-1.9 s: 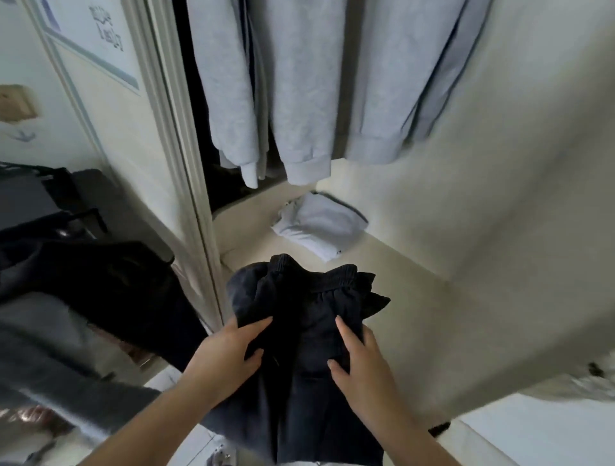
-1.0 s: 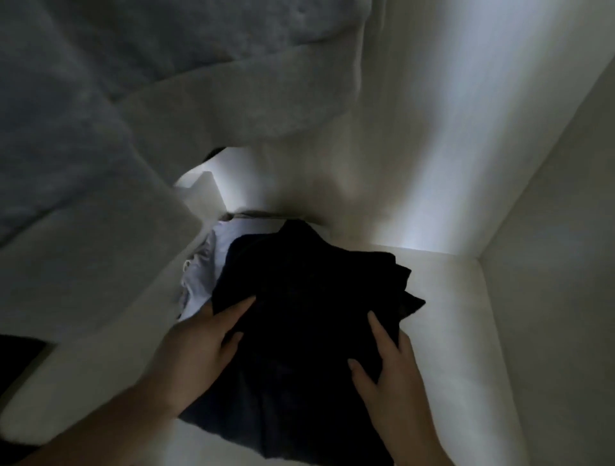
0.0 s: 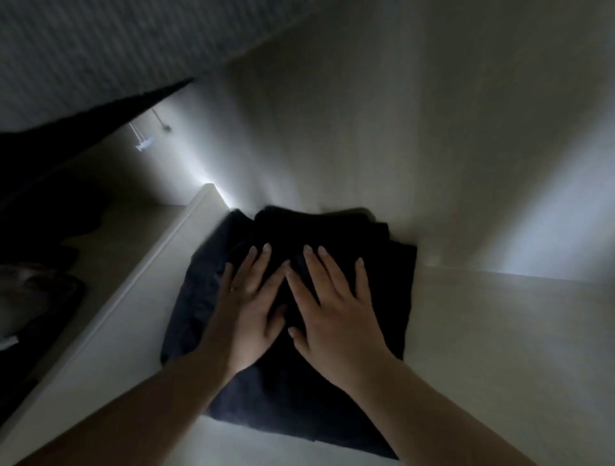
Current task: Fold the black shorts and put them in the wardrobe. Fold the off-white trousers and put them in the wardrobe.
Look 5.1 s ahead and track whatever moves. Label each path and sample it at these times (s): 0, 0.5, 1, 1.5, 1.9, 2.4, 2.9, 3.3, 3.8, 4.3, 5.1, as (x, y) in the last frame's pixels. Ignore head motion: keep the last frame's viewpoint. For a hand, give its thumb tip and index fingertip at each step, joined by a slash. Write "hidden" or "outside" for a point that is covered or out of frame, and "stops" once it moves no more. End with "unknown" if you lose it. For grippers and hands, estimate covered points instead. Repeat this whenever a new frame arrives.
black shorts: (288, 322) (302, 322) (295, 333) (295, 333) (295, 333) hidden hidden hidden hidden hidden hidden
left hand: (283, 306)/(282, 263) (287, 301)/(264, 265) (240, 432)/(246, 414) unknown
right hand: (293, 333)/(294, 272) (310, 314)/(333, 268) (309, 428)/(322, 357) unknown

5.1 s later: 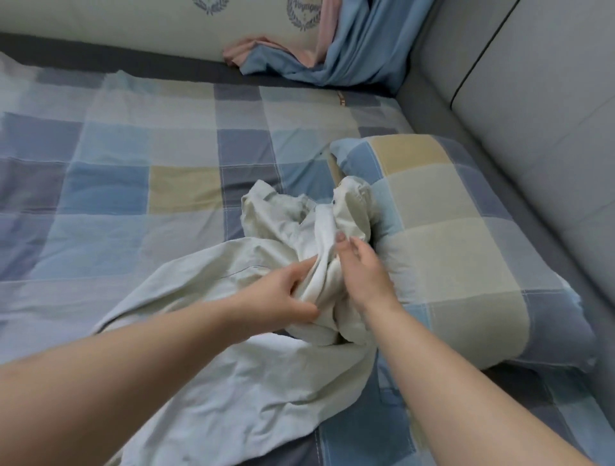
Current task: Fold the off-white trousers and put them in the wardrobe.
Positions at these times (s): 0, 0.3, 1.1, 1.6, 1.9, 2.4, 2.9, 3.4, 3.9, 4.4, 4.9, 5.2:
off-white trousers: (279, 331) (243, 332) hidden hidden hidden hidden hidden hidden hidden hidden hidden hidden
left hand: (317, 314)/(341, 264) outside/(269, 395) unknown
right hand: (334, 231)/(341, 232) (251, 307)/(260, 303) unknown

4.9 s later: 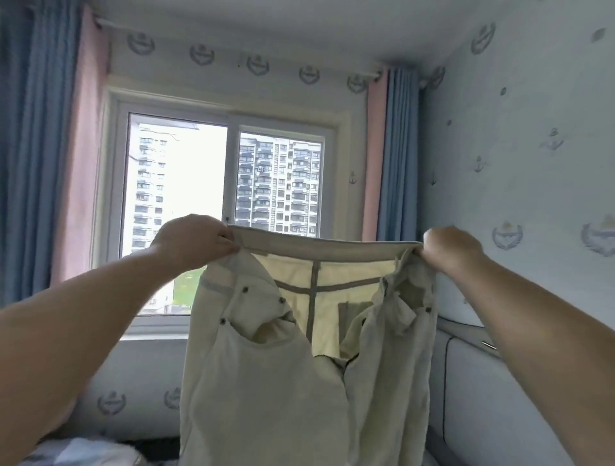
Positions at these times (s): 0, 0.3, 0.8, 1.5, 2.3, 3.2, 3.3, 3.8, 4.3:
off-white trousers: (312, 399) (346, 373) (364, 444) outside outside outside outside outside outside
left hand: (238, 241)/(234, 240) (271, 222)/(266, 223) (273, 351)/(270, 359) outside unknown
right hand: (432, 245)/(432, 250) (469, 220)/(464, 226) (437, 267)/(429, 268) outside outside outside outside outside outside

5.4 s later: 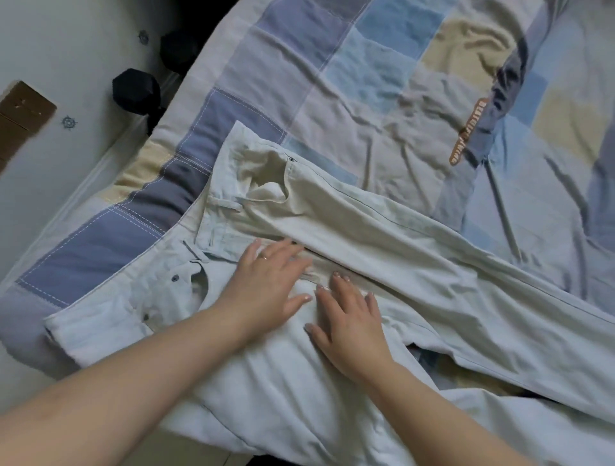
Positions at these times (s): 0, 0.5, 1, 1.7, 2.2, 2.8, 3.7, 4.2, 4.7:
off-white trousers: (356, 307) (407, 329) (463, 367) (555, 448) (517, 402) (551, 445) outside outside outside
left hand: (305, 301)/(305, 263) (418, 412)/(419, 373) outside outside outside/(578, 432) outside outside outside outside
right hand: (308, 320)/(318, 281) (429, 430)/(433, 384) outside outside outside outside outside outside outside

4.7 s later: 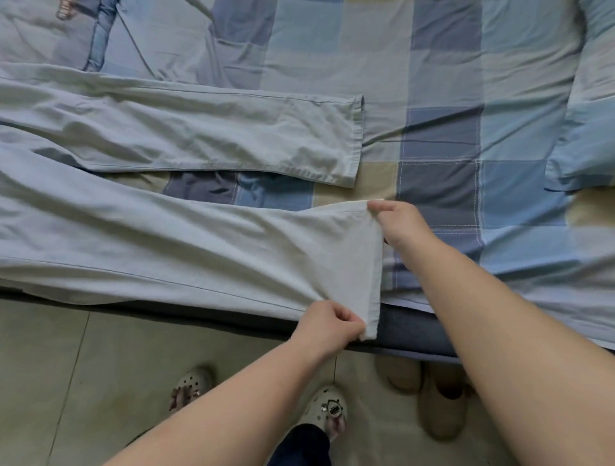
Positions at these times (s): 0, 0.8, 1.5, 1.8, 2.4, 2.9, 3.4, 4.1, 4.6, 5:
off-white trousers: (135, 183) (112, 183) (92, 190) (69, 187) (54, 183) (95, 170) (125, 163) (182, 169) (175, 175) (175, 175)
left hand: (361, 325)/(364, 332) (208, 285)/(214, 281) (154, 266)/(155, 264) (138, 285)/(144, 282) (138, 228)/(147, 222) (128, 191)/(131, 191) (185, 181)/(192, 177) (234, 178)/(246, 174) (259, 186)/(255, 153) (185, 191)/(171, 168)
right hand: (377, 216)/(363, 204) (269, 294)/(264, 280) (242, 283)/(242, 279) (238, 287)/(237, 286) (212, 257)/(217, 244) (257, 209)/(268, 211) (311, 169)/(315, 169) (362, 153)/(361, 143) (252, 163)/(251, 137) (290, 170)/(307, 145)

